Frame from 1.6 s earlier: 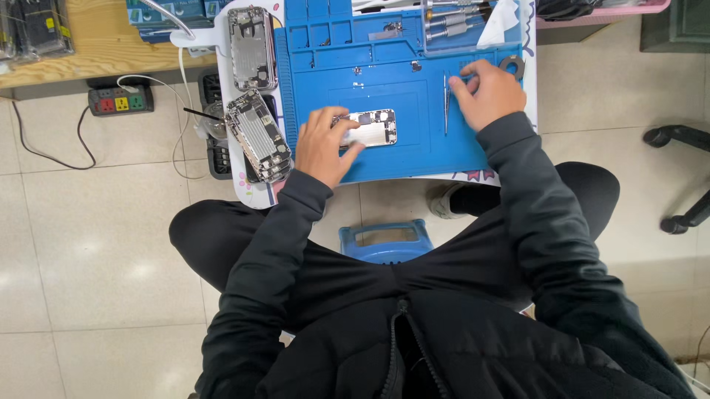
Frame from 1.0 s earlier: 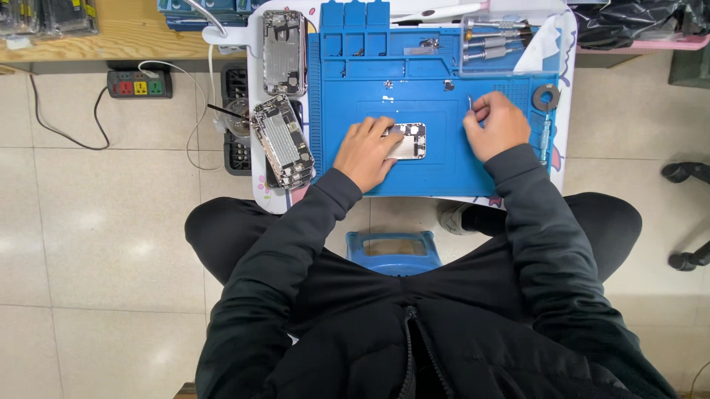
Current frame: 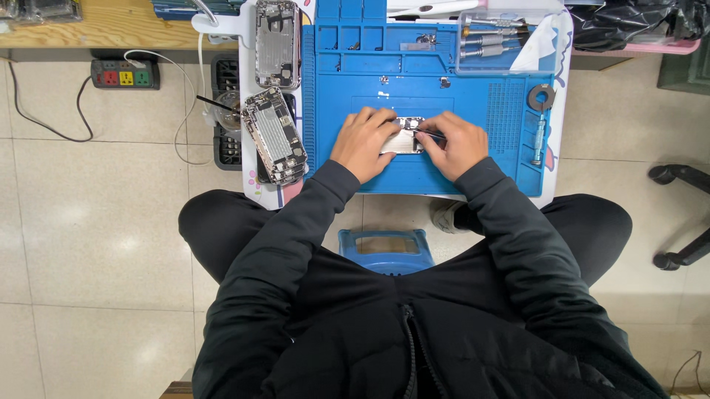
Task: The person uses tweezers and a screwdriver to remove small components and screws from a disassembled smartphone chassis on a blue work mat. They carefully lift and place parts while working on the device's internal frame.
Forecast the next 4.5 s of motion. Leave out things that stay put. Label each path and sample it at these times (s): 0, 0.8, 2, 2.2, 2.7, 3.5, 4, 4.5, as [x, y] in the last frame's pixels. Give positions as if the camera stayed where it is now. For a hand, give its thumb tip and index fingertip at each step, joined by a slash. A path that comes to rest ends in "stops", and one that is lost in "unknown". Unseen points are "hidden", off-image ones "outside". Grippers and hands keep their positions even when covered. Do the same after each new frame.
left hand: [392, 152]/[396, 133] [392, 153]/[397, 133] [401, 122]/[401, 118] stops

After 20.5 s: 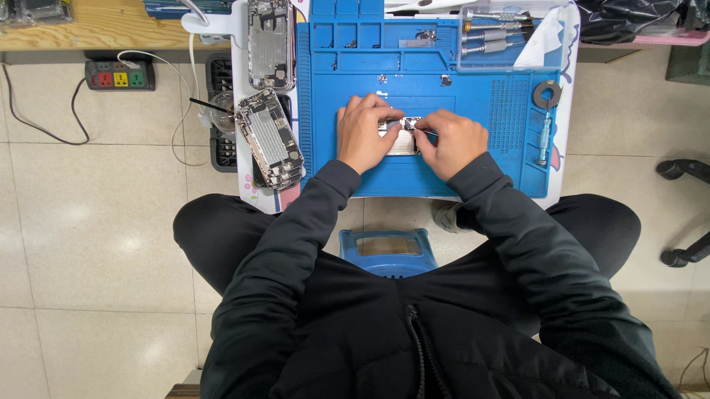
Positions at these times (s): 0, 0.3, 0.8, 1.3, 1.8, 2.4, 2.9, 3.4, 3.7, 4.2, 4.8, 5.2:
left hand: [397, 126]/[400, 119] [398, 130]/[401, 120] [400, 158]/[402, 139] [409, 157]/[404, 128] [406, 156]/[404, 127] [412, 164]/[404, 127] stops

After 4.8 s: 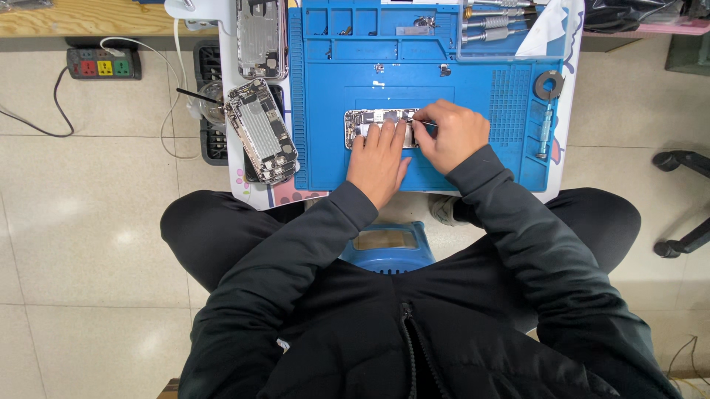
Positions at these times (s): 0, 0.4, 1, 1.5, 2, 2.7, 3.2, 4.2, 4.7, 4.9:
metal tweezers: [426, 122] [426, 122] [425, 123] [428, 122] [428, 121] [434, 87] [451, 90] [431, 115] stops
right hand: [418, 119]/[419, 118] [419, 119]/[419, 118] [420, 121]/[418, 121] [421, 120]/[419, 119] [420, 119]/[419, 117] [450, 96]/[421, 94] [435, 97]/[433, 90] [420, 115]/[418, 114] stops

